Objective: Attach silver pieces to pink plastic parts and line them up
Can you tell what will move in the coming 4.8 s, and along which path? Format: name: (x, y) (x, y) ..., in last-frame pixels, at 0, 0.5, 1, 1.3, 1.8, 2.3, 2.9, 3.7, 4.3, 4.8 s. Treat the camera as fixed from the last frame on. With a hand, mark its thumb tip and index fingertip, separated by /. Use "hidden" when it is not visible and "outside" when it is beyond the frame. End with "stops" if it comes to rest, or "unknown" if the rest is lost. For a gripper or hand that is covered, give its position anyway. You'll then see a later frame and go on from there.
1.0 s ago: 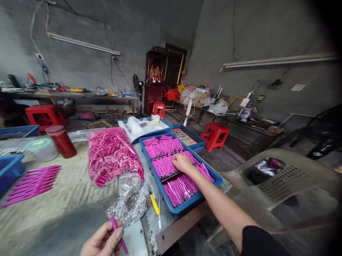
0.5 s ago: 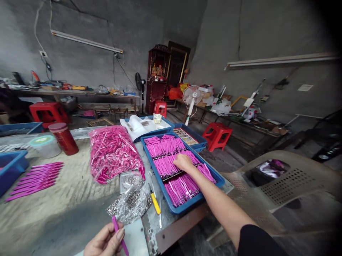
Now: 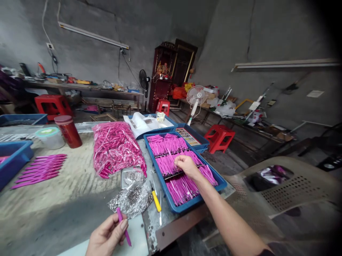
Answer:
pink plastic tweezer-like arm: (124, 227) (133, 217) (125, 221) (125, 223) (128, 224) (129, 225) (126, 231) (129, 230) (115, 211) (114, 211)
pink plastic arm with metal tip: (176, 164) (139, 215) (131, 218) (131, 217) (131, 222) (131, 224) (128, 230) (131, 228) (116, 209) (116, 209)
left hand: (130, 220)/(129, 220) (135, 209)/(137, 208) (131, 215)/(132, 218) (130, 217)/(132, 220) (133, 218)/(133, 223) (134, 219)/(134, 225) (131, 222)/(130, 235) (135, 228)/(138, 231) (113, 216)/(115, 214) (111, 215)/(114, 214)
right hand: (176, 163)/(176, 166) (141, 219)/(141, 219) (131, 227)/(132, 231) (132, 226)/(131, 233) (131, 227)/(131, 236) (131, 227)/(131, 239) (132, 229)/(132, 239) (133, 217)/(138, 228) (117, 191)/(120, 198) (112, 174)/(111, 174)

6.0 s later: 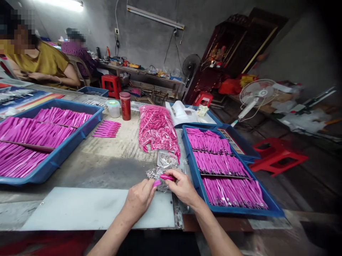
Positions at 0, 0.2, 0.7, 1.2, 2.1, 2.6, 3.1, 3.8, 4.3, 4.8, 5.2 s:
pink plastic tweezer-like arm: (156, 183) (157, 186) (159, 189) (159, 190) (161, 198) (162, 199) (163, 200) (163, 200) (163, 200) (159, 193) (159, 193)
pink plastic arm with metal tip: (158, 183) (159, 185) (160, 188) (160, 190) (162, 198) (162, 199) (164, 200) (164, 200) (163, 200) (159, 193) (160, 193)
glossy dark pink plastic piece: (167, 177) (169, 182) (170, 186) (170, 186) (165, 198) (168, 198) (168, 199) (168, 199) (168, 199) (163, 192) (163, 192)
left hand: (154, 187)/(155, 185) (156, 189)/(156, 186) (157, 192)/(156, 189) (158, 193)/(157, 191) (160, 201)/(160, 200) (162, 203)/(161, 201) (162, 204)/(160, 204) (163, 202)/(161, 203) (162, 202)/(160, 203) (157, 195)/(156, 194) (157, 195)/(157, 193)
right hand: (167, 179)/(163, 177) (169, 184)/(165, 181) (171, 188)/(167, 186) (171, 188)/(167, 186) (167, 192)/(176, 203) (166, 202)/(162, 200) (166, 202)/(162, 201) (165, 201)/(161, 200) (165, 202)/(161, 200) (174, 180)/(170, 177) (169, 176)/(168, 179)

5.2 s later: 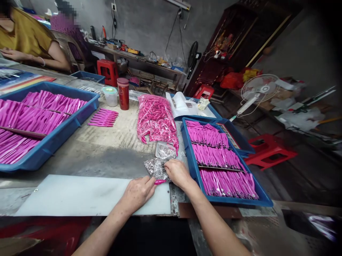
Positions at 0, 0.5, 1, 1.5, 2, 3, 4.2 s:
right hand: (167, 167)/(165, 170) (166, 168)/(164, 170) (167, 165)/(166, 168) (166, 165)/(166, 169) (163, 175)/(164, 181) (160, 179)/(161, 185) (168, 168)/(166, 171)

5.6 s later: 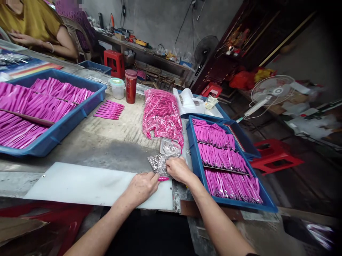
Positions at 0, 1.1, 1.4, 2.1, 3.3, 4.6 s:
right hand: (168, 166)/(168, 169) (166, 177)/(166, 183) (165, 178)/(164, 183) (165, 177)/(164, 183) stops

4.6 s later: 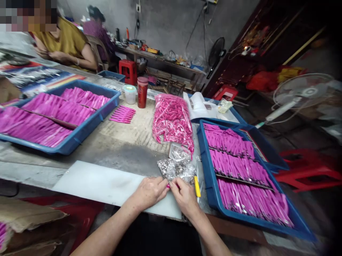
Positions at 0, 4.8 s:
glossy dark pink plastic piece: (168, 186) (127, 122)
left hand: (167, 187)/(165, 188) (182, 181)/(176, 183)
right hand: (172, 182)/(173, 190) (173, 188)/(165, 189)

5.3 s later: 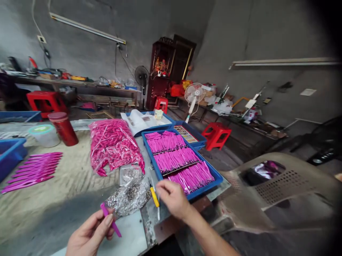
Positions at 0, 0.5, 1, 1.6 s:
pink plastic tweezer-like arm: (111, 220) hidden hidden (117, 230)
right hand: (158, 188)/(155, 191) (172, 161)/(172, 161) (174, 161)/(174, 162) (177, 162)/(175, 163)

